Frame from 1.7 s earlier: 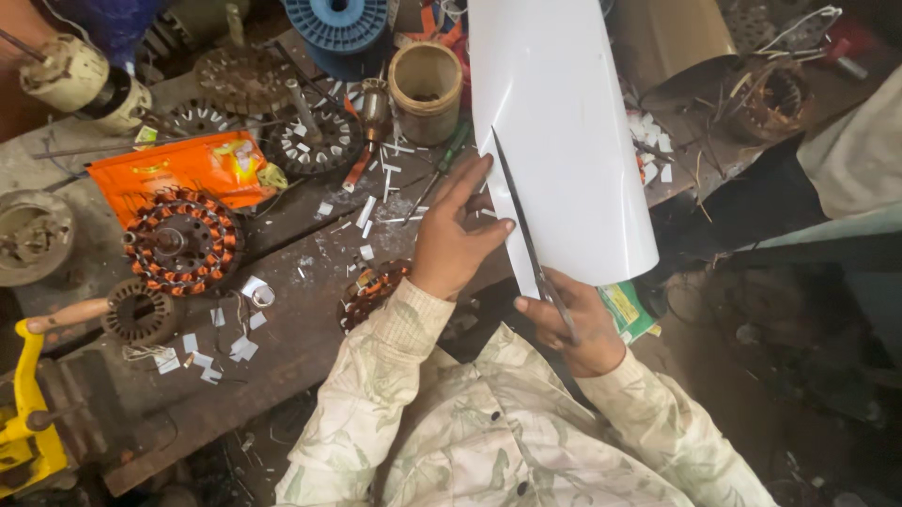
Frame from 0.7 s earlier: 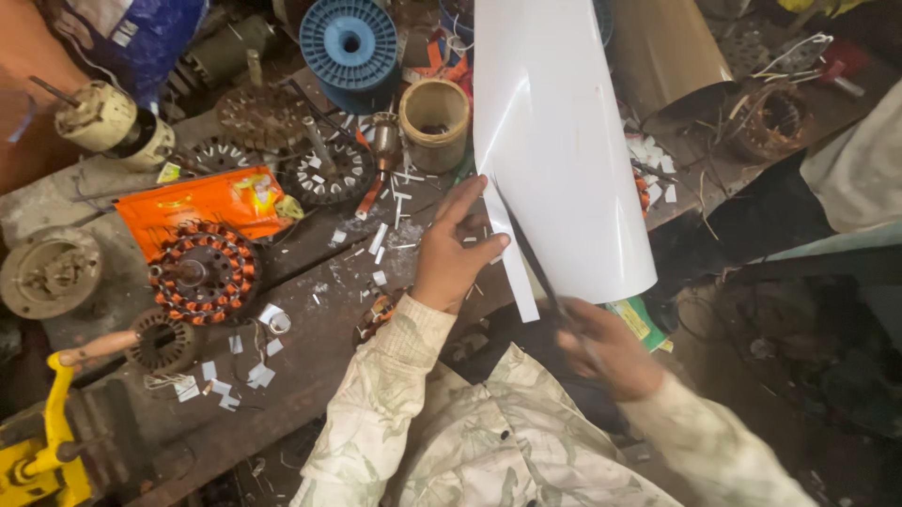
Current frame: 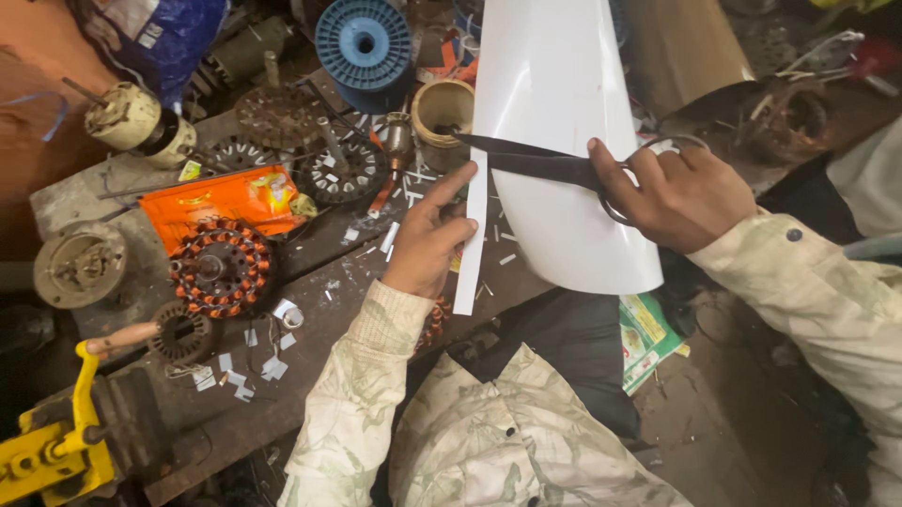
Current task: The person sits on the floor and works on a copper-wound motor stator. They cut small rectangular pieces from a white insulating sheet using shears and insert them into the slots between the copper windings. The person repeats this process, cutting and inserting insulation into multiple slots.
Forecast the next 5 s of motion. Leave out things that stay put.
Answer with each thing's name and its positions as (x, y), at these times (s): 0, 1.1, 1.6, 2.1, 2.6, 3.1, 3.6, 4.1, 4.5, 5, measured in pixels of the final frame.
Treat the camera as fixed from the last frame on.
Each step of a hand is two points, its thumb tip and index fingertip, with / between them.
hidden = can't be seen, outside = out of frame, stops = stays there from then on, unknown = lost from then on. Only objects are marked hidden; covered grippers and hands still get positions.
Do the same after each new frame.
large black metal shears: (578, 170) (669, 170) (537, 209) (609, 206) (563, 311) (542, 336) (508, 299) (497, 311) (495, 308) (504, 313)
curled white insulating sheet: (561, 141) (595, 160) (610, 175) stops
long white insulation strip: (474, 232) (325, 207) (488, 288) (489, 236) (476, 196) (437, 163) (558, 209) (533, 213) (530, 216) (519, 251)
left hand: (471, 231)/(474, 167) (328, 217)/(316, 196) (473, 324)/(449, 272) (435, 308)/(426, 288) (419, 242)/(408, 231) (393, 249)/(387, 243) (474, 255)/(466, 240) (459, 261)/(451, 250) (457, 264)/(449, 253) (454, 271)/(451, 258)
right hand: (636, 179)/(601, 141) (640, 220)/(682, 184) (503, 274)/(524, 223) (554, 270)/(581, 253) (546, 351)/(562, 315) (531, 386)/(524, 349) (516, 376)/(496, 324) (498, 369)/(491, 334) (500, 363)/(493, 340) (508, 372)/(495, 336)

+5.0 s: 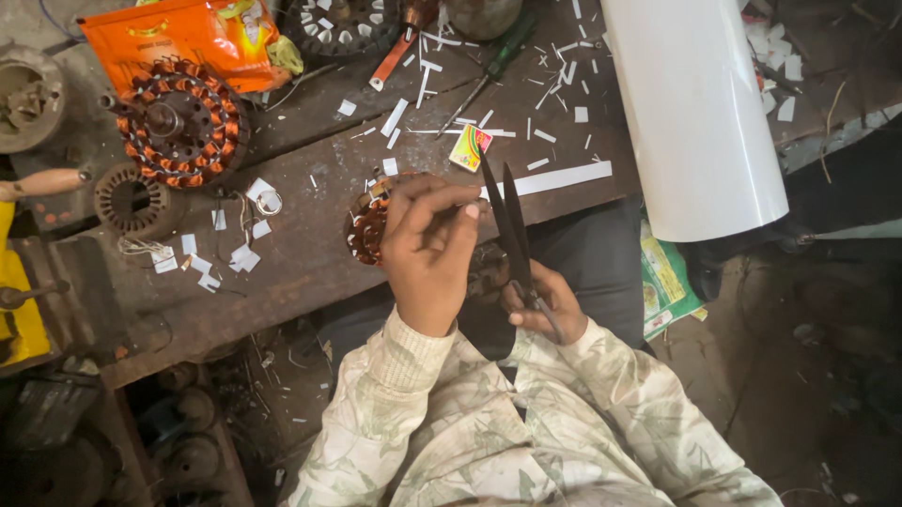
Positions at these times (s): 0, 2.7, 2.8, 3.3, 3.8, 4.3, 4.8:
large black metal shears: (519, 261) (553, 143) stops
small white insulation piece: (478, 207) hidden hidden (491, 310) (481, 320) (481, 328) (484, 316)
right hand: (512, 322)/(501, 280) (553, 386)/(557, 353) (558, 382)/(559, 368) (521, 332)/(524, 314) (494, 324)/(493, 312) (489, 339)/(492, 320) (503, 335)/(494, 320)

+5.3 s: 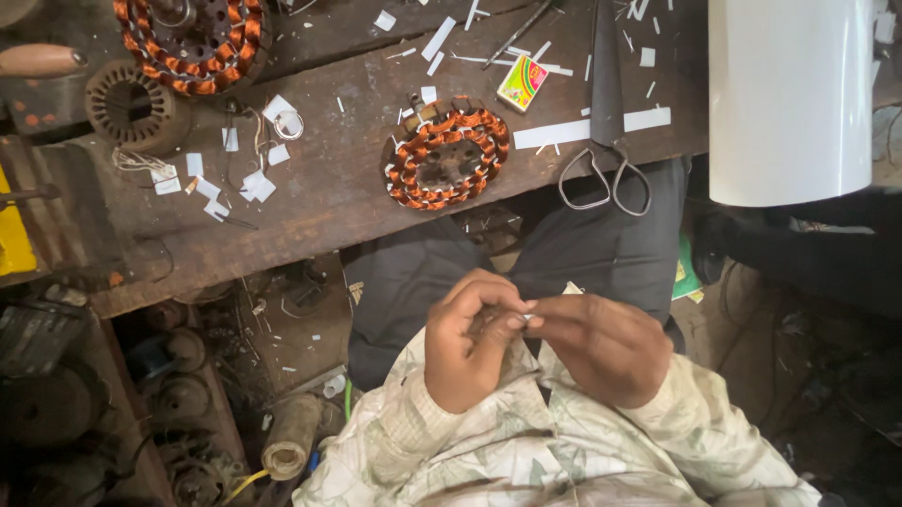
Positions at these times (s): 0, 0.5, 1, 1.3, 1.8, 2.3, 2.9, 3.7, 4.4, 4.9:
copper-wound stator with shaft: (447, 156) (447, 156) (475, 159) (473, 168) (480, 202) (474, 206) (480, 205) (484, 202) hidden hidden
small white insulation piece: (527, 318) (528, 317) (523, 158) (473, 132) (489, 165) (478, 170) (484, 180) (494, 170) hidden hidden
left hand: (520, 311)/(520, 306) (518, 313)/(516, 306) (461, 182)/(440, 156) (467, 154)/(457, 127) (440, 186)/(453, 161) (450, 181)/(457, 165) (453, 188)/(459, 170) (472, 186)/(474, 176) (502, 202)/(520, 183) unknown
right hand: (540, 329)/(541, 317) (533, 323)/(542, 308) (540, 174)/(547, 163) (493, 157)/(483, 135) (496, 174)/(499, 166) (490, 179)/(488, 168) (489, 187)/(498, 173) (506, 178)/(507, 162) (480, 251)/(482, 237) unknown

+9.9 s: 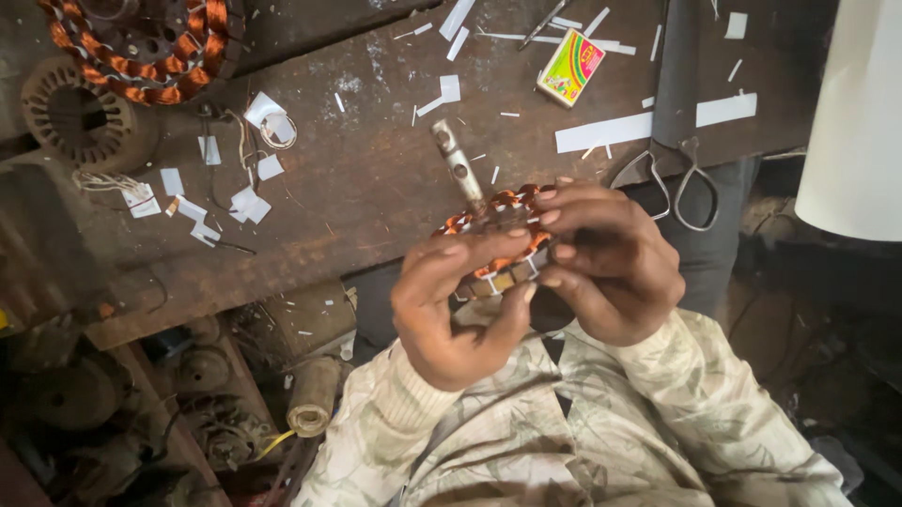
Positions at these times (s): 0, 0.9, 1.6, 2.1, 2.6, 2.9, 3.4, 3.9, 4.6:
large black metal shears: (675, 110) (675, 110) (675, 110) (675, 110) (705, 168) (767, 233) (707, 341) (704, 343) (635, 320)
long white insulation strip: (648, 125) (648, 125) (648, 125) (648, 125) (648, 125) (661, 194) (651, 228) (778, 194) (713, 218)
copper-wound stator with shaft: (498, 245) (504, 236) (515, 246) (480, 255) (428, 292) stops
left hand: (532, 284)/(461, 252) (542, 305)/(534, 266) (526, 258)/(521, 215) (470, 223)/(451, 162) (617, 317)/(626, 261) (619, 267)/(609, 196) (580, 275)/(591, 243) (703, 196)/(702, 171) (604, 231)/(598, 200)
right hand: (534, 283)/(565, 257) (534, 298)/(574, 266) (560, 230)/(543, 233) (661, 249)/(695, 212) (682, 237)/(740, 182) (735, 306)/(803, 259) (675, 397)/(704, 325) (721, 386)/(670, 317) (611, 377)/(608, 293)

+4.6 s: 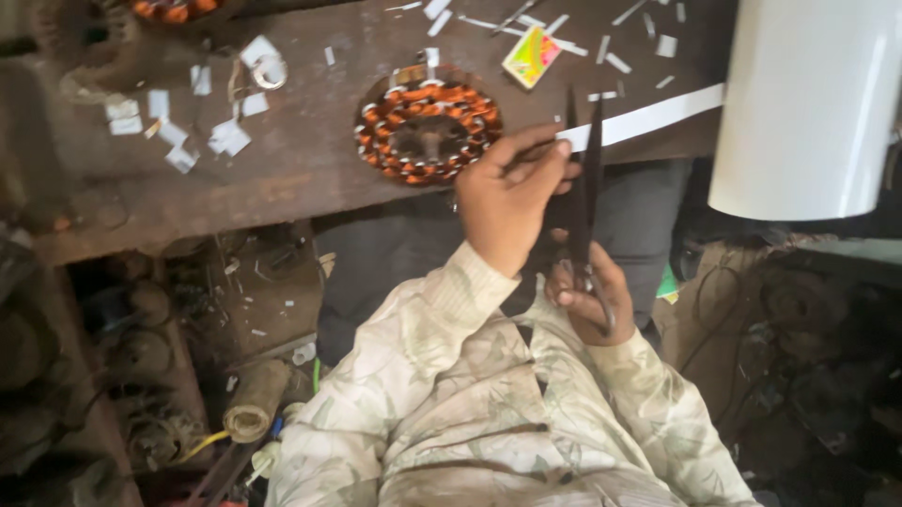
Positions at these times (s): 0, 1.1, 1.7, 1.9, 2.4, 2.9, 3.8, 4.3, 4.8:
large black metal shears: (584, 232) (565, 234) (570, 229) (576, 227) (573, 238) (575, 244) (569, 244) stops
long white insulation strip: (645, 118) (606, 78) stops
small white insulation piece: hidden (541, 148) (550, 150) (549, 155) (563, 157) (561, 160) (564, 168) stops
left hand: (561, 154)/(557, 131) (537, 159)/(532, 138) (546, 162)/(541, 140) (545, 162)/(545, 138) (557, 167)/(552, 143) (559, 174)/(553, 151) (554, 174)/(548, 157) stops
right hand: (561, 300)/(558, 235) (553, 305)/(548, 244) (551, 297)/(551, 242) (556, 304)/(556, 246) (553, 309)/(553, 251) (552, 304)/(555, 254) (555, 316)/(551, 257) stops

